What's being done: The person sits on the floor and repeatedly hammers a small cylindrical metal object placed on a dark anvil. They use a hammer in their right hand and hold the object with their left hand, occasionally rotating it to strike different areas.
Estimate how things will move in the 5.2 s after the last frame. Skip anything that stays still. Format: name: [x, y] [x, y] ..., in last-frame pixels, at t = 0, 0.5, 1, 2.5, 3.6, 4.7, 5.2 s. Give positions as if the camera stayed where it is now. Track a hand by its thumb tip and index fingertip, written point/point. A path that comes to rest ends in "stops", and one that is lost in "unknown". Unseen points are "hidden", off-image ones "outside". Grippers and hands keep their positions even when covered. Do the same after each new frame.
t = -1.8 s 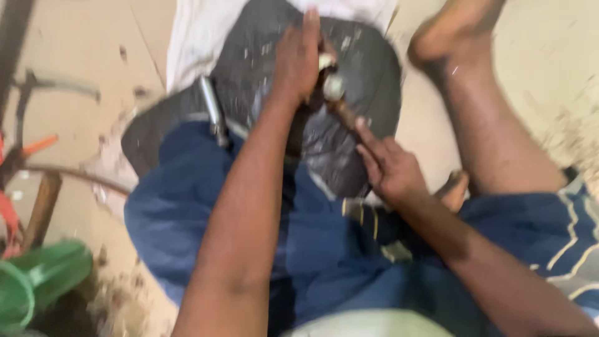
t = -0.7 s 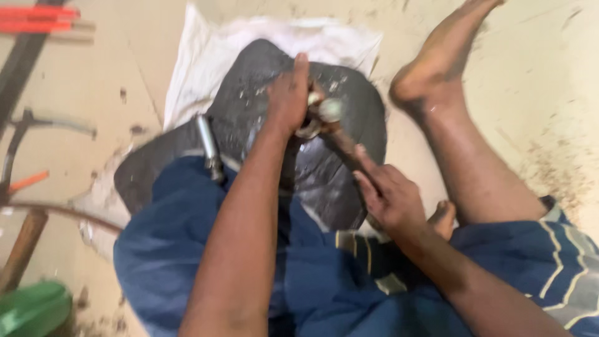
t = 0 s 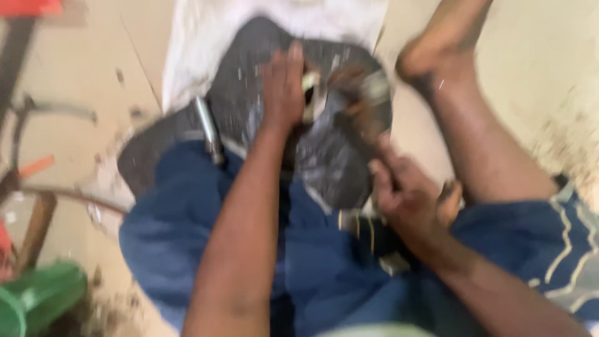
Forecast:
wooden-handled hammer: [370, 122] [355, 125] [361, 130] [399, 116] [368, 132] [406, 131] [363, 137]
small hollow metal cylinder: [309, 94] [315, 98] [312, 97] [324, 92] [332, 101] [332, 99] [330, 111]
left hand: [299, 67]/[297, 43] [312, 44]/[312, 24] [298, 84]/[308, 81] [307, 80]/[308, 61] [332, 40]/[341, 45] [313, 92]/[315, 82] [329, 47]/[350, 59]
right hand: [375, 153]/[382, 124] [370, 162]/[377, 127] [367, 180]/[373, 151] [402, 170]/[413, 144] [387, 169]/[393, 135] [409, 182]/[425, 157] [388, 174]/[388, 140]

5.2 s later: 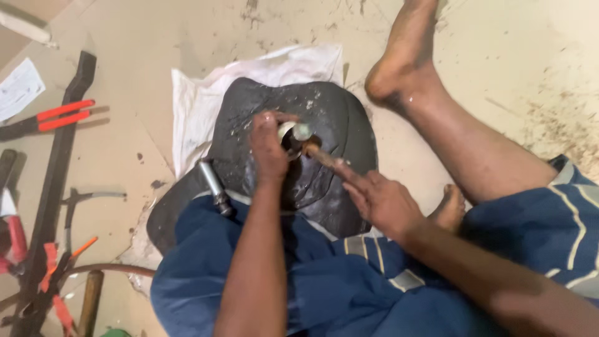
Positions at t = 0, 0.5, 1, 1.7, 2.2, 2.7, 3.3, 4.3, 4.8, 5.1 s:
wooden-handled hammer: [320, 154] [336, 146] [330, 153] [367, 135] [321, 166] [328, 150] [359, 139] [332, 169] [332, 163] [327, 164]
small hollow metal cylinder: [287, 139] [302, 122] [292, 141] [297, 125] [287, 150] [292, 123] [300, 131] [303, 139] [293, 148] [295, 139]
left hand: [266, 88]/[296, 90] [276, 108]/[290, 106] [272, 108]/[291, 104] [271, 117]/[283, 118] [282, 108]/[279, 92] [266, 108]/[296, 117] [278, 118]/[293, 121] [275, 115]/[296, 126] [277, 126]/[287, 119] [278, 102]/[301, 110]
right hand: [352, 183]/[342, 153] [361, 199]/[350, 184] [367, 187]/[364, 178] [376, 185]/[382, 161] [352, 193]/[346, 163] [356, 199]/[350, 171] [370, 188]/[374, 163] [358, 212]/[353, 194] [367, 208]/[364, 179] [365, 196]/[356, 175]

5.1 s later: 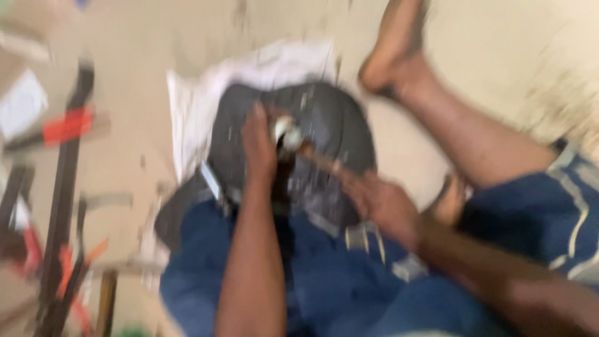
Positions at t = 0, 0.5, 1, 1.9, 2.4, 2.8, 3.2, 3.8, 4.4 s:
wooden-handled hammer: [315, 157] [322, 151] [325, 137] [321, 152] [339, 147] [421, 163] [389, 136] [409, 137] [302, 166]
small hollow metal cylinder: [282, 134] [287, 127] [283, 129] [284, 138] [299, 129] [278, 147] [263, 147] [268, 146] [273, 149]
left hand: [261, 98]/[286, 106] [262, 93]/[287, 107] [257, 105]/[279, 106] [257, 104]/[280, 103] [274, 138]/[269, 118] [250, 115]/[275, 118] [238, 133]/[254, 133] [243, 120]/[267, 123] [249, 110]/[279, 127]
right hand: [354, 186]/[344, 166] [358, 190]/[346, 159] [359, 181]/[355, 155] [357, 186]/[352, 154] [371, 206]/[354, 186] [399, 184]/[410, 151] [366, 150]/[385, 125] [374, 149]/[384, 143] [327, 197]/[322, 164]

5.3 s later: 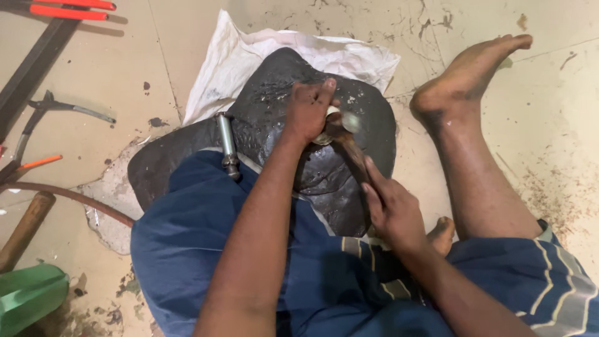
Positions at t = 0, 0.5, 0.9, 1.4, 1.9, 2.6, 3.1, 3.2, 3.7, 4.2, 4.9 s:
wooden-handled hammer: [350, 148] [399, 155] [393, 149] [387, 161] [371, 166] [413, 149] [380, 155] [402, 173] [418, 163] [379, 168] [439, 151]
small hollow metal cylinder: [328, 124] [328, 132] [335, 124] [330, 133] [341, 138] [345, 128] [348, 118] [345, 143] [347, 127] [354, 134] [354, 125]
left hand: [336, 77]/[337, 90] [321, 98]/[329, 114] [326, 108]/[327, 103] [330, 90]/[331, 102] [342, 94]/[350, 112] [346, 97]/[349, 111] [343, 84]/[357, 111] [344, 82]/[351, 101] [327, 100]/[344, 121] [352, 70]/[377, 95] [341, 96]/[352, 114]
right hand: [365, 188]/[369, 158] [397, 196]/[408, 171] [396, 198]/[406, 179] [400, 206]/[410, 176] [386, 205]/[391, 173] [414, 202]/[426, 175] [393, 206]/[400, 177] [413, 209]/[426, 179] [415, 207]/[430, 186] [397, 203]/[398, 171] [434, 202]/[451, 178]

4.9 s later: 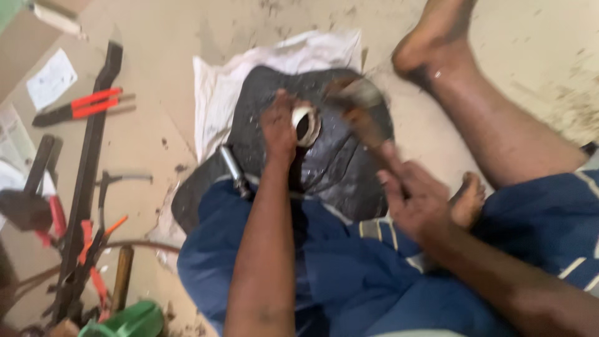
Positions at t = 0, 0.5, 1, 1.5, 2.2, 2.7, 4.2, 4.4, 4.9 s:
wooden-handled hammer: [365, 126] [344, 144] [368, 133] [348, 152] [339, 150] [341, 152] [342, 150] [372, 142] [341, 152]
small hollow metal cylinder: [303, 124] [304, 128] [305, 127] [300, 150] [308, 129] [305, 134] [310, 132] [304, 134] [305, 129]
left hand: [279, 104]/[299, 115] [282, 85]/[303, 101] [276, 113]/[300, 121] [275, 106]/[298, 112] [282, 95]/[314, 101] [282, 93]/[307, 96] [284, 104]/[311, 118] [276, 111]/[301, 124] [280, 97]/[307, 97]
right hand: [380, 177]/[382, 149] [374, 186]/[373, 156] [380, 185]/[386, 159] [379, 188]/[380, 154] [366, 188]/[359, 158] [371, 188]/[365, 155] [370, 194]/[364, 162] [390, 182]/[399, 156] [374, 187]/[364, 153]

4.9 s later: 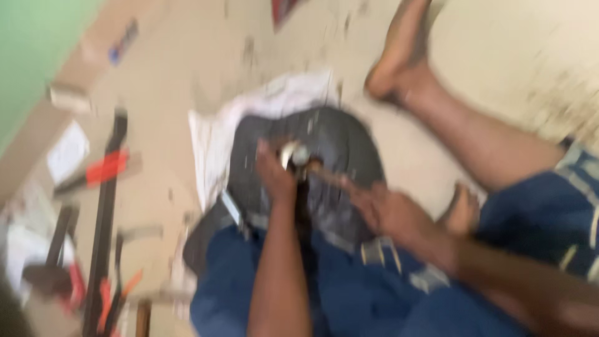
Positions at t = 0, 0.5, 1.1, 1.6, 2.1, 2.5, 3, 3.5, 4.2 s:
wooden-handled hammer: [323, 174] [327, 182] [331, 171] [328, 178] [348, 150] [336, 164] [323, 173] [349, 140] [350, 147]
small hollow metal cylinder: [291, 157] [295, 169] [293, 172] [294, 160] [291, 164] [294, 160] [291, 161] [299, 148] [301, 149]
left hand: [262, 133]/[288, 128] [262, 157]/[298, 158] [265, 160]/[284, 160] [275, 146]/[273, 133] [268, 154]/[288, 157] [264, 158]/[281, 158] [269, 105]/[295, 104] [267, 141]/[294, 142] [279, 160]/[274, 150]
right hand: [360, 203]/[343, 172] [365, 225]/[352, 198] [366, 211]/[360, 183] [371, 197]/[360, 172] [372, 196]/[375, 170] [363, 201]/[355, 192] [361, 197]/[348, 169] [370, 190]/[367, 168] [376, 197]/[372, 177]

